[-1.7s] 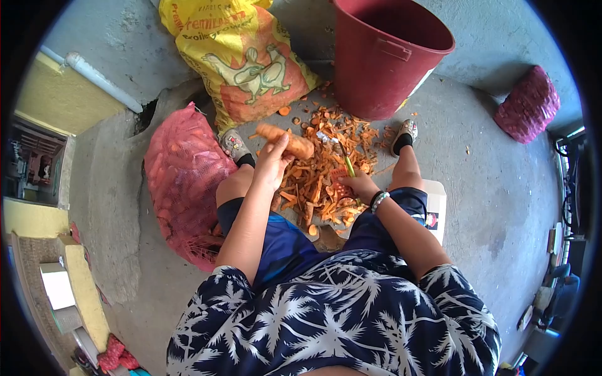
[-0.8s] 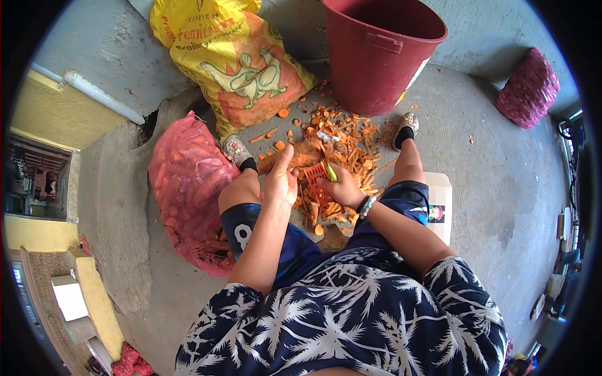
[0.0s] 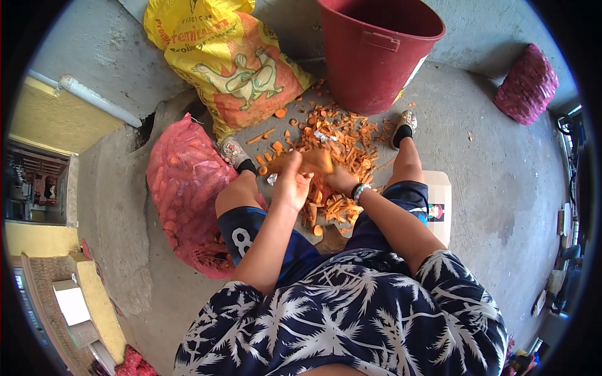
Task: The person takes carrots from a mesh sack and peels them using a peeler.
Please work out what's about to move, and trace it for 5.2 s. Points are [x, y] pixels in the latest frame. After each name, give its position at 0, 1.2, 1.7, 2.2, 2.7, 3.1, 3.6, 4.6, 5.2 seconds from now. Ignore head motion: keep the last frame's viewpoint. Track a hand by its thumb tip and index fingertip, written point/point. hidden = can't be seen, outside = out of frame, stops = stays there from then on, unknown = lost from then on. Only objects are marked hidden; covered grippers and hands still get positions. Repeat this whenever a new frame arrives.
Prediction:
thick orange carrot: [303, 162] [306, 164] [290, 155] [286, 156] [282, 161] [298, 162] [287, 153] [281, 153] [281, 155]
orange plastic peeler with grater: hidden [343, 97] [314, 136] [318, 135] [321, 110] [330, 90] [307, 128] [315, 115] [314, 116]
knife with yellow-green handle: hidden [363, 93] [337, 123] [346, 126] [348, 102] [351, 86] [332, 115] [342, 107] [340, 110]
left hand: [303, 154]/[303, 148] [288, 151]/[306, 152] [276, 146]/[293, 143] [271, 149]/[287, 145] [269, 151]/[287, 149] [278, 152]/[296, 150] [273, 149]/[289, 145] stops
right hand: [329, 183]/[330, 181] [335, 101]/[343, 91] [310, 141]/[318, 124] [314, 139]/[324, 121] [317, 116]/[327, 98] [325, 96]/[334, 84] [308, 130]/[316, 110] [312, 120]/[321, 102] [313, 120]/[323, 103]

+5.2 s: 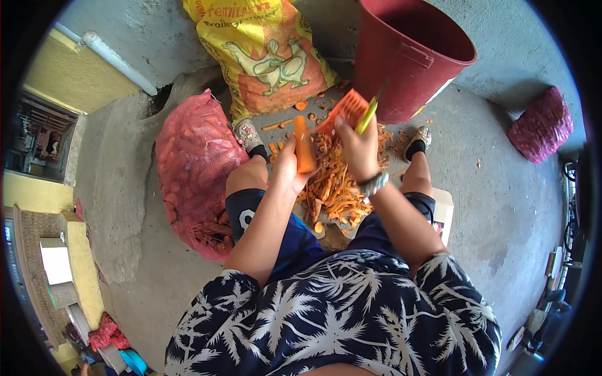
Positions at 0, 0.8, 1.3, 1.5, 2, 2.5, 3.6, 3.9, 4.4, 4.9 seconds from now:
thick orange carrot: [303, 145] [306, 142] [311, 144] [321, 157] [326, 162] [323, 169] hidden hidden hidden hidden
large orange carrot: hidden hidden hidden hidden hidden hidden hidden hidden [200, 179] [296, 140]
orange plastic peeler with grater: [344, 113] [334, 120] [340, 130] [363, 92] [370, 100] [400, 110] [373, 167] [362, 164] [368, 166] [341, 156]
knife with yellow-green handle: [370, 112] [360, 110] [366, 125] [385, 93] [393, 102] [415, 115] [381, 163] [369, 160] [375, 161] [356, 145]
left hand: [294, 135]/[312, 135] [293, 131]/[312, 133] [297, 133]/[319, 136] [306, 142]/[327, 149] [313, 148]/[332, 157] [328, 182]/[334, 171] [232, 241]/[229, 236] [232, 242]/[227, 240] [187, 189]/[185, 179] [298, 173]/[293, 151]
right hand: [342, 116]/[354, 102] [333, 120]/[343, 105] [335, 132]/[347, 113] [358, 96]/[365, 88] [366, 105]/[376, 95] [393, 112]/[404, 109] [371, 172]/[378, 168] [368, 172]/[375, 169] [368, 170]/[375, 166] [346, 164]/[345, 151]

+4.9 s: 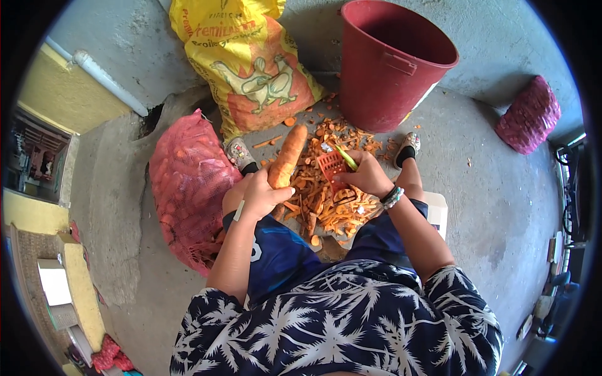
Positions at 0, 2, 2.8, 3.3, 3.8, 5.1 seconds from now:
large orange carrot: [288, 157] [298, 158] [298, 161] [307, 163] [309, 171] [308, 153]
orange plastic peeler with grater: [332, 170] [314, 192] [313, 181] hidden hidden [346, 142]
knife with yellow-green handle: [346, 158] [333, 181] [328, 176] [339, 176] [337, 170] [371, 137]
left hand: [291, 189]/[285, 168] [282, 154]/[281, 152] [281, 158]/[281, 157] [282, 159]/[287, 156] [284, 162]/[297, 161] [294, 142]/[311, 142]
right hand: [338, 177]/[336, 165] [312, 199]/[312, 187] [314, 185]/[316, 177] [320, 178]/[321, 167] [334, 168]/[330, 155] [343, 145]/[346, 141]

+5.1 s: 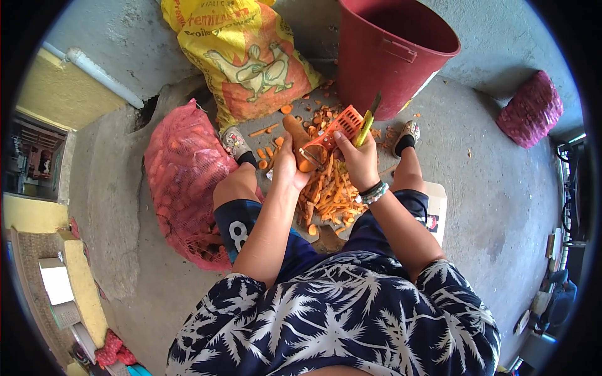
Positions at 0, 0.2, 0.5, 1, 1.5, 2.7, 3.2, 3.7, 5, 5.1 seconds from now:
large orange carrot: [300, 142] [303, 145] [312, 156] [305, 147] [296, 139] [298, 136] [296, 139] [314, 146] [291, 133] [287, 133]
orange plastic peeler with grater: [340, 130] [329, 129] [366, 83] [328, 123] [330, 124] [336, 111] [348, 77] [355, 72] [337, 125] [338, 126]
knife with yellow-green handle: [366, 125] [355, 116] [388, 83] [355, 112] [357, 117] [362, 104] [374, 76] [378, 72] [364, 122] [365, 124]
left hand: [286, 131]/[303, 130] [289, 137]/[307, 136] [295, 142]/[315, 146] [288, 139]/[306, 139] [281, 131]/[299, 129] [283, 128]/[300, 128] [282, 131]/[299, 130] [294, 134]/[314, 138] [276, 132]/[298, 130] [274, 132]/[295, 130]
right hand: [336, 134]/[340, 129] [326, 135]/[329, 123] [359, 85]/[363, 81] [329, 124]/[333, 112] [326, 128]/[331, 117] [332, 113]/[339, 100] [345, 84]/[349, 75] [351, 74]/[354, 68] [334, 129]/[340, 119] [334, 130]/[340, 120]

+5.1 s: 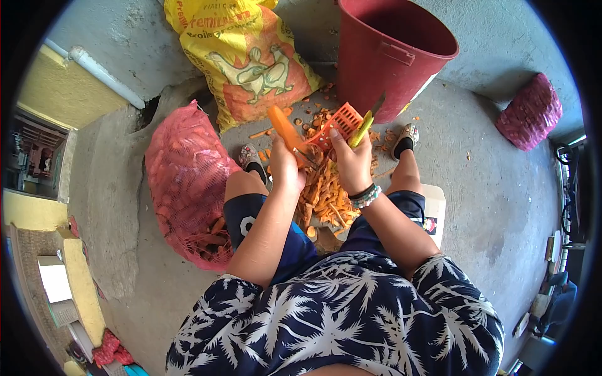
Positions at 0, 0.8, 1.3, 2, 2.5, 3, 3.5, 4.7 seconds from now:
large orange carrot: [288, 133] [308, 157] [289, 136] [305, 143] [306, 152] [304, 153] [312, 161] [325, 149]
orange plastic peeler with grater: [338, 127] [372, 71] [335, 131] [337, 130] [340, 120] [349, 115] [374, 109] [357, 170]
knife with yellow-green handle: [364, 125] [393, 78] [356, 128] [358, 129] [360, 121] [367, 120] [388, 110] [364, 167]
left hand: [275, 132]/[295, 131] [296, 144]/[312, 150] [282, 134]/[300, 131] [295, 138]/[311, 141] [293, 142]/[311, 144] [290, 144]/[310, 147] [312, 159]/[320, 161] [332, 143]/[324, 144]
right hand: [334, 131]/[339, 121] [366, 72]/[375, 70] [327, 143]/[330, 138] [325, 144]/[333, 129] [329, 136]/[336, 120] [335, 132]/[342, 123] [363, 118]/[367, 114] [354, 179]/[360, 176]

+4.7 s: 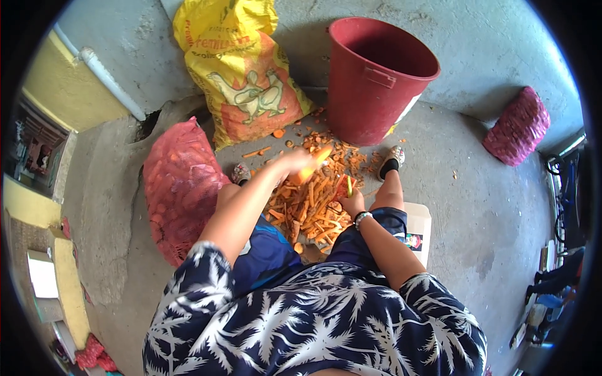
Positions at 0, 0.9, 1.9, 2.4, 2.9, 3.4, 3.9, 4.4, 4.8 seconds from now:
slender orange carrot: hidden hidden hidden hidden [192, 235] [164, 216] [262, 155] [292, 171] [313, 186]
orange plastic peeler with grater: [342, 188] [341, 200] [330, 202] [330, 198] [330, 199] [329, 200] [323, 173] [318, 178] [316, 187]
knife with yellow-green handle: [349, 185] [345, 194] [333, 195] [333, 192] [333, 193] [332, 193] [330, 173] [327, 174] [326, 181]
left hand: [317, 159]/[311, 161] [215, 253]/[212, 243] [203, 245]/[202, 243] [184, 235]/[182, 236] [188, 239]/[184, 233] [151, 216]/[148, 195] [271, 172]/[263, 161] [290, 184]/[283, 172] [316, 192]/[310, 178]
right hand: [339, 196]/[345, 193] [335, 206]/[343, 202] [331, 207]/[337, 201] [331, 203]/[335, 198] [331, 205]/[335, 199] [331, 205]/[336, 199] [321, 186]/[325, 174] [321, 191]/[326, 182] [330, 207]/[334, 198]

